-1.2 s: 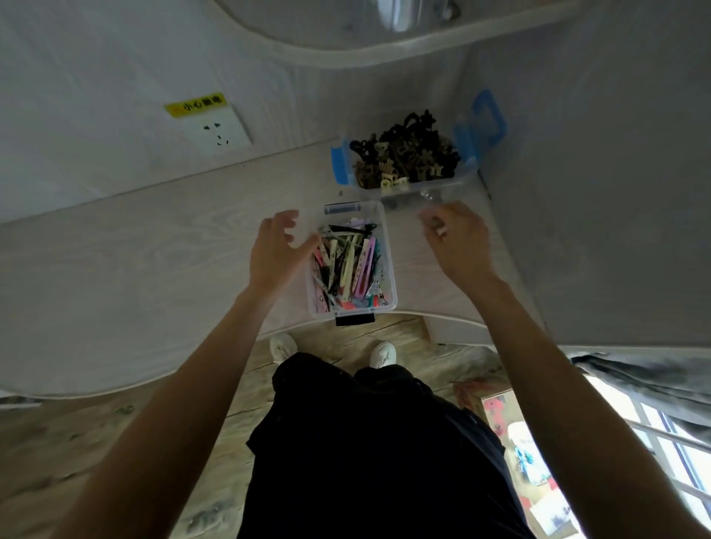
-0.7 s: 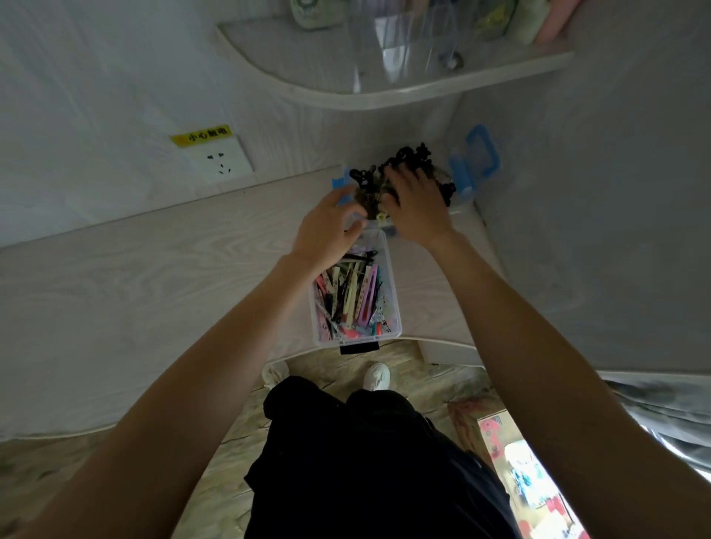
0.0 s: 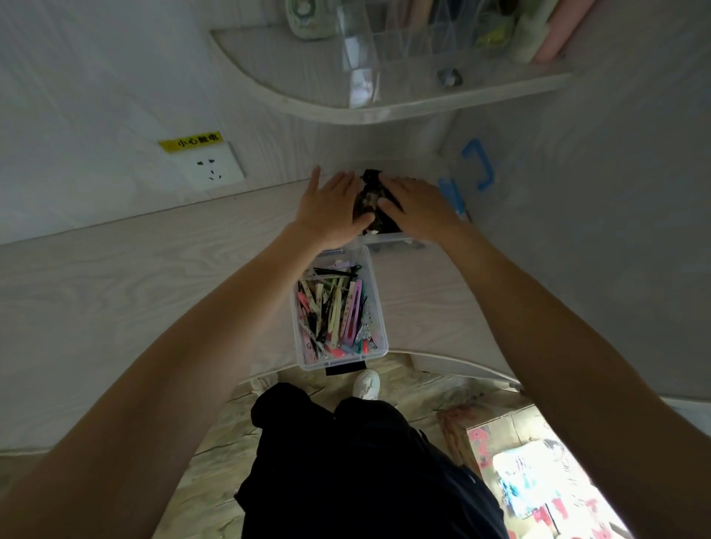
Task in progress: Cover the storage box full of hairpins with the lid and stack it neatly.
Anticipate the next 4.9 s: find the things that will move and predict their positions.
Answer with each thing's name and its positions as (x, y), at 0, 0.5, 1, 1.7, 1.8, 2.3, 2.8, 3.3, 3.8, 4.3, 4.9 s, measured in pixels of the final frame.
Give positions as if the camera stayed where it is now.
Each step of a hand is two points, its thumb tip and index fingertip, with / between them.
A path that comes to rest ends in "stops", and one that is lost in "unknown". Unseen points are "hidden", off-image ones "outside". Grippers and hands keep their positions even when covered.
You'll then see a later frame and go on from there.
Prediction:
clear storage box with blue latches: (387, 211) (387, 211) (387, 211) (389, 217) (390, 215) (393, 216) (394, 206) (397, 202) (423, 180) stops
clear lid with blue handle: (474, 169) (474, 169) (484, 174) (387, 196) (389, 194) (393, 201) (393, 191) (397, 184) (422, 164) stops
clear lid with bear sticker: hidden hidden hidden hidden hidden hidden hidden hidden hidden (514, 276) (381, 293)
left hand: (372, 211)/(357, 174) (390, 213)/(386, 202) (375, 221)/(368, 189) (344, 210)/(326, 190) (346, 213)/(331, 194) (350, 224)/(333, 197) (345, 202)/(321, 194) (356, 191)/(333, 181) (401, 201)/(362, 163) (477, 271)/(495, 220) (329, 263)/(342, 252)
right hand: (381, 198)/(383, 174) (400, 226)/(393, 203) (498, 186)/(499, 159) (434, 222)/(415, 215) (442, 207)/(433, 205) (453, 207)/(450, 194) (449, 200)/(456, 190) (457, 185)/(458, 179) (451, 206)/(465, 177) (527, 291)/(524, 247) (397, 285)/(401, 255)

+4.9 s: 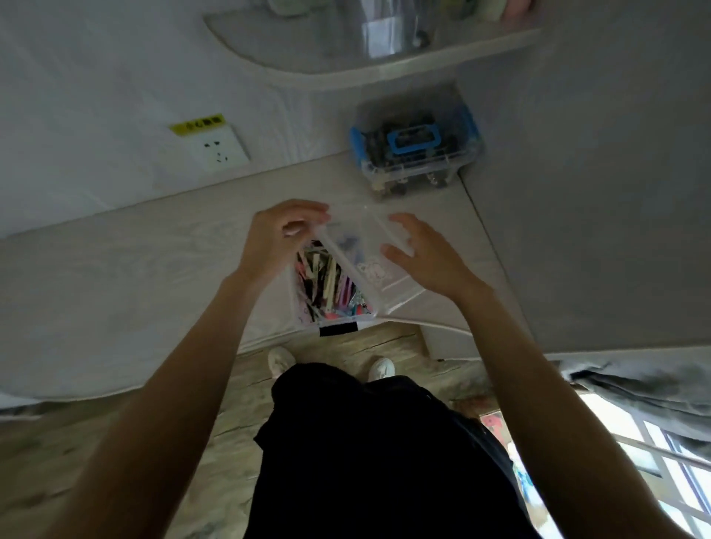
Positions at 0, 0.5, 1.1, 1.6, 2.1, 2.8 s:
clear hairpin box with black latches: (331, 280) (331, 277) (321, 273) (323, 258) (318, 259) (339, 252)
clear lid with bear sticker: (367, 256) (332, 272) (323, 268) (325, 253) (319, 252) (337, 233)
left hand: (317, 228)/(328, 216) (296, 259)/(284, 240) (302, 261)/(302, 220) (286, 265)/(250, 256) (294, 284)/(280, 269) (301, 250)/(284, 220)
right hand: (381, 247)/(388, 221) (351, 266)/(371, 241) (336, 249)/(345, 193) (347, 248)/(376, 219) (345, 249)/(367, 221) (373, 266)/(392, 225)

